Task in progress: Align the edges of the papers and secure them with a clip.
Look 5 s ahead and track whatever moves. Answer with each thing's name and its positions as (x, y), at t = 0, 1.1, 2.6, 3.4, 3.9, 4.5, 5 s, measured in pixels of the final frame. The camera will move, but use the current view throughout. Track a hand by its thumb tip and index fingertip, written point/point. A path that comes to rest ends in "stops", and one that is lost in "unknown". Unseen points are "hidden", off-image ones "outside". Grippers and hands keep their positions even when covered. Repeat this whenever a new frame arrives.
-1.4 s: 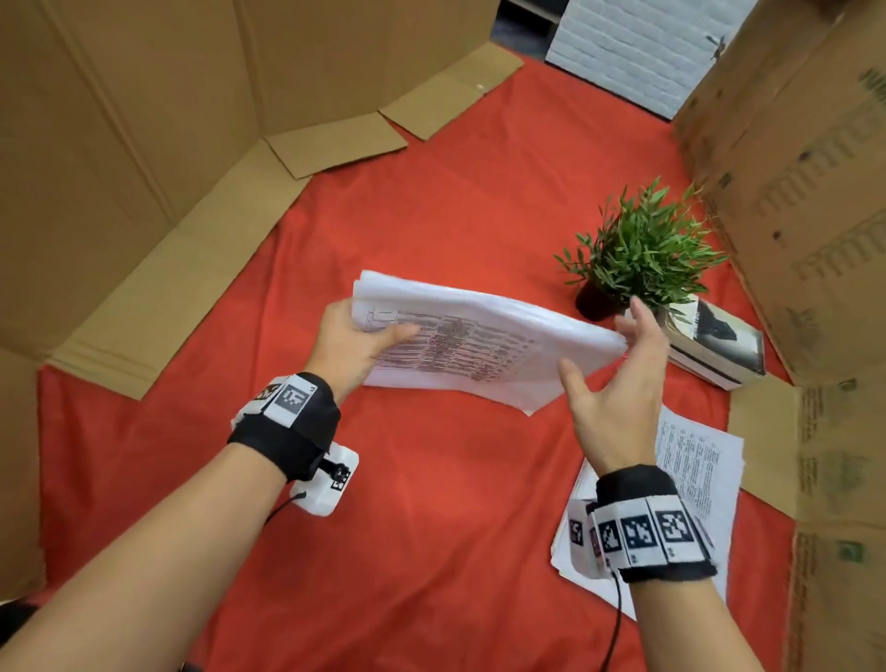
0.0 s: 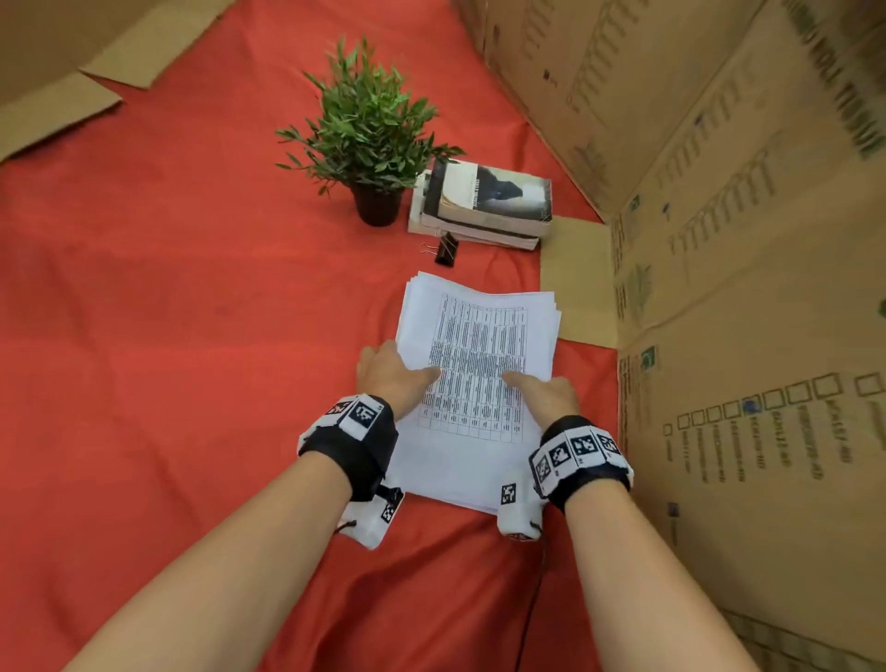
stack of printed white papers: (473, 381) (231, 271) (270, 335) (272, 322) (281, 322) (263, 322) (266, 322)
left hand: (435, 365)/(402, 352) (139, 302)/(100, 257) (177, 348)/(141, 308) (207, 335)/(193, 311) (196, 335)/(185, 305) (191, 331)/(168, 280) (204, 327)/(196, 297)
right hand: (501, 371)/(526, 385) (317, 300)/(339, 262) (354, 362)/(362, 334) (344, 342)/(344, 313) (368, 337)/(433, 257) (382, 307)/(372, 276) (333, 311)/(347, 204)

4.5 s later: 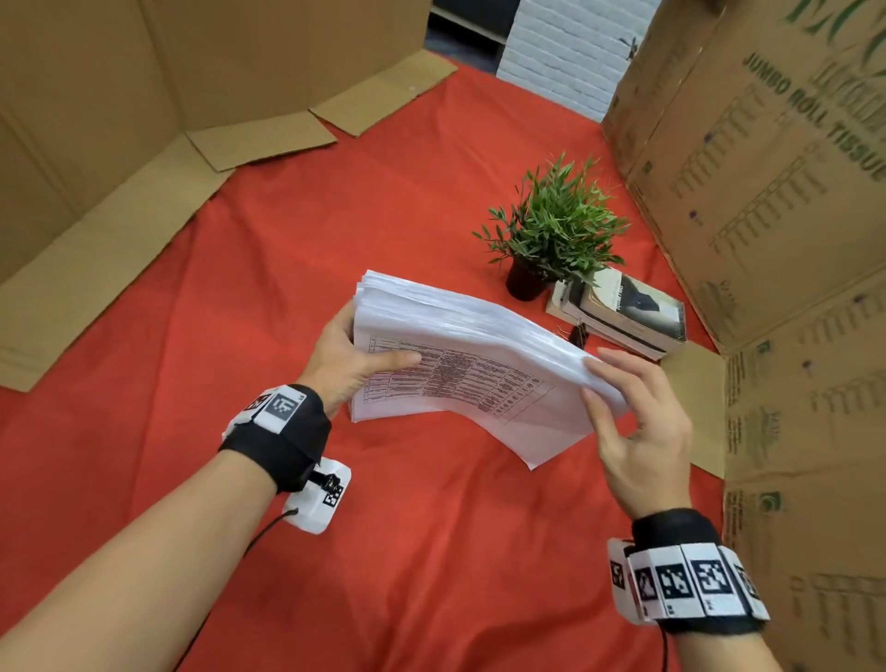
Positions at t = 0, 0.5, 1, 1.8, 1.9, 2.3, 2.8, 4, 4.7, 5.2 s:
stack of printed white papers: (478, 371) (482, 373) (518, 341) (510, 336) (506, 355) (480, 440) (474, 430) (479, 389) (453, 394) (461, 391)
black binder clip: (577, 335) (577, 335) (577, 335) (577, 335) (577, 335) (577, 335) (573, 335) (593, 297) (597, 327) (607, 321)
left hand: (417, 361)/(397, 310) (420, 359)/(418, 331) (427, 251)/(348, 193) (459, 334)/(445, 320) (461, 333)/(450, 318) (444, 378)/(438, 376) (434, 373)/(433, 373) (453, 321)/(411, 342) (442, 317)/(466, 305) (463, 294)/(459, 295)
right hand: (591, 391)/(593, 363) (548, 382)/(600, 302) (563, 349)/(578, 373) (522, 373)/(535, 355) (530, 390)/(539, 366) (507, 437)/(515, 437) (583, 338)/(575, 325) (596, 314)/(621, 289) (626, 336)/(642, 295) (655, 324)/(651, 270)

